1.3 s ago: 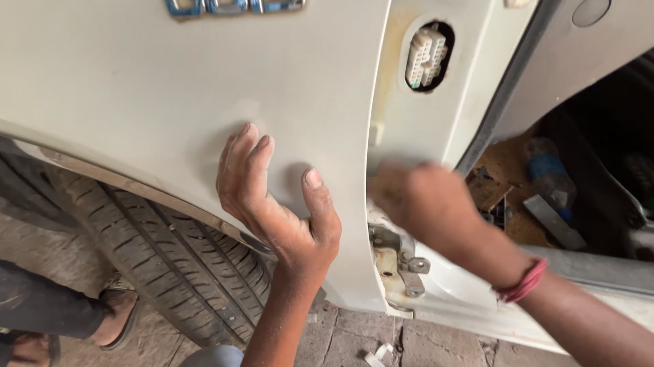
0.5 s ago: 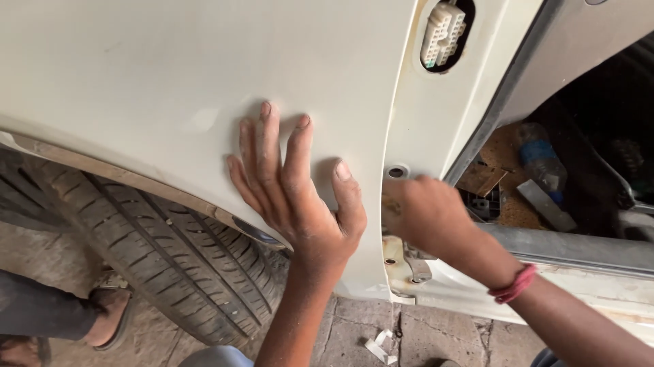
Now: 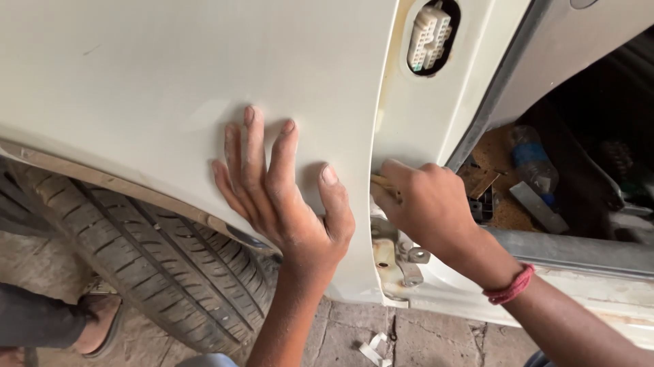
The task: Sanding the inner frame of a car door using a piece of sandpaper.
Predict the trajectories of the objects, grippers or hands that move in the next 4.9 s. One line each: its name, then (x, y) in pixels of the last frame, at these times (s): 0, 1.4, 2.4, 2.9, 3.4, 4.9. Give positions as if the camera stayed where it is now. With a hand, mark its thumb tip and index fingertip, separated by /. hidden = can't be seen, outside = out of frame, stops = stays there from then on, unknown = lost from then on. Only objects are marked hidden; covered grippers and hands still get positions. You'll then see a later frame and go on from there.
folded tan sandpaper: (383, 183) (379, 185) (375, 196) (384, 195) (413, 206) (402, 204)
left hand: (323, 163)/(288, 121) (320, 162)/(287, 124) (315, 162)/(280, 130) (318, 161)/(277, 132) (322, 158)/(283, 125) (328, 162)/(292, 134)
right hand: (378, 199)/(385, 201) (355, 201)/(366, 135) (366, 210)/(370, 148) (367, 214)/(378, 159) (439, 228)/(394, 218) (428, 232)/(382, 198)

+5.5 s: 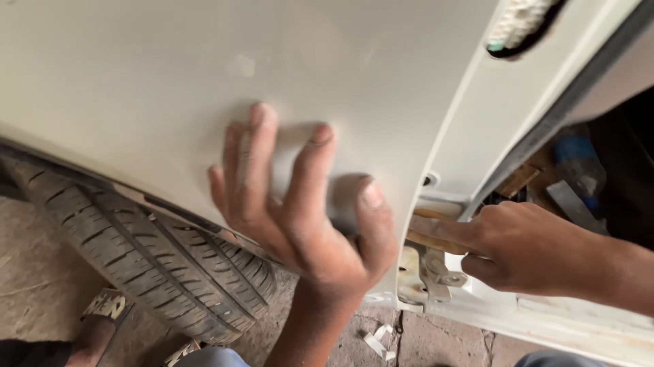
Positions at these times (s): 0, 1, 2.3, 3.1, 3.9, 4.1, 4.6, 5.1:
folded tan sandpaper: (434, 234) (421, 229) (407, 225) (411, 208) (566, 296) (647, 298) (559, 206) (574, 238)
left hand: (364, 180)/(316, 134) (360, 183)/(319, 140) (339, 185)/(307, 140) (338, 190)/(307, 152) (510, 261)/(507, 259) (480, 225)/(474, 218) (394, 159)/(306, 85) (367, 151)/(286, 88)
right hand: (465, 260)/(410, 223) (429, 252)/(420, 224) (407, 211)/(421, 220) (410, 219)/(418, 227) (553, 278)/(547, 276) (630, 286)/(636, 278) (617, 239)/(592, 207) (603, 211)/(593, 213)

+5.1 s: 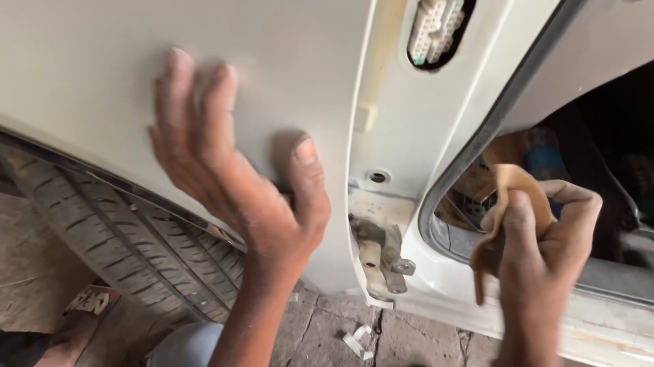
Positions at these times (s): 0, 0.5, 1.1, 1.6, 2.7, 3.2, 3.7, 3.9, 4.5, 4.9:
folded tan sandpaper: (508, 216) (372, 188) (375, 184) (377, 181) (372, 205) (369, 206) (378, 216) (379, 213) (374, 220) (371, 217)
left hand: (301, 132)/(222, 74) (269, 137)/(220, 89) (243, 154)/(211, 99) (251, 156)/(220, 106) (286, 155)/(222, 110) (282, 159)/(221, 118) (280, 159)/(229, 122) (280, 157)/(230, 121) (281, 157)/(226, 119) (272, 153)/(221, 115)
right hand: (530, 189)/(525, 192) (356, 195)/(373, 192) (364, 192)/(374, 191) (368, 194)/(382, 199) (371, 217)/(387, 205) (388, 207)/(363, 195) (413, 236)/(361, 218) (419, 231)/(356, 222) (407, 243)/(366, 213) (405, 235)/(354, 205)

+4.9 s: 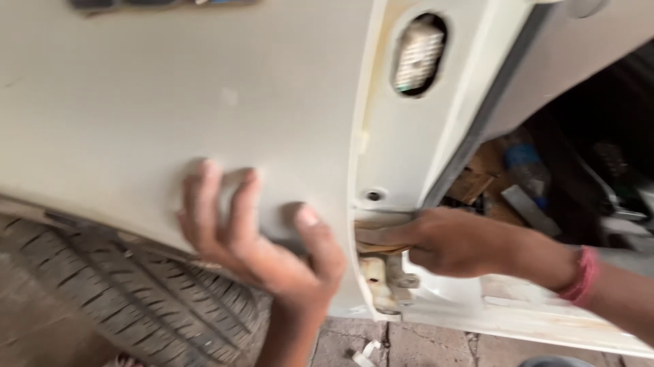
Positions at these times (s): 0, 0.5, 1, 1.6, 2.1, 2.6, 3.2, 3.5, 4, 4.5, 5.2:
folded tan sandpaper: (380, 243) (374, 250) (379, 246) (386, 250) (380, 248) (382, 248) (392, 240) (389, 236) (377, 248) (365, 260) hidden
left hand: (295, 201)/(248, 173) (297, 204)/(253, 178) (303, 212)/(256, 187) (305, 205)/(259, 183) (307, 205)/(259, 181) (308, 209)/(264, 182) (310, 203)/(265, 179) (312, 201)/(265, 176) (317, 210)/(285, 158) (349, 181)/(246, 110) (351, 180)/(272, 115)
right hand: (415, 256)/(362, 233) (412, 259)/(357, 239) (413, 256)/(370, 237) (412, 256)/(374, 236) (396, 256)/(370, 247) (411, 256)/(378, 235) (440, 250)/(387, 233) (424, 247)/(377, 232) (424, 252)/(407, 252) (414, 257)/(362, 254) (422, 253)/(386, 253)

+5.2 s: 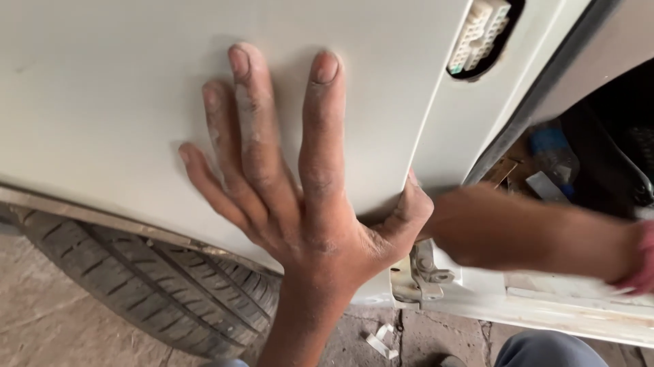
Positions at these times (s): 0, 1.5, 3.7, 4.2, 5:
folded tan sandpaper: hidden (413, 240) hidden (458, 298) hidden
left hand: (400, 158)/(319, 78) (395, 154)/(311, 80) (384, 166)/(354, 118) (400, 166)/(361, 132) (381, 164)/(361, 132)
right hand: (453, 241)/(413, 240) (456, 239)/(398, 227) unknown

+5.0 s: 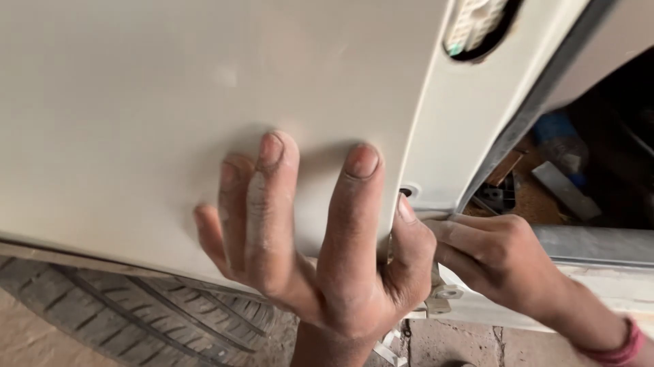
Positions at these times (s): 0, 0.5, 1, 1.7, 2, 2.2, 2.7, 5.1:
folded tan sandpaper: hidden hidden hidden (430, 230) (444, 236) (432, 234) hidden (476, 275)
left hand: (388, 193)/(359, 159) (389, 198)/(344, 159) (389, 191)/(362, 140) (400, 194)/(364, 136) (398, 196)/(397, 136) (382, 191)/(394, 133) (407, 198)/(418, 134) (387, 261)/(268, 236)
right hand: (451, 258)/(445, 235) (439, 269)/(438, 258) (443, 261)/(445, 259) (441, 260)/(437, 244) (426, 246)/(422, 241) (425, 244)/(422, 242) (432, 253)/(430, 241) (468, 275)/(463, 265)

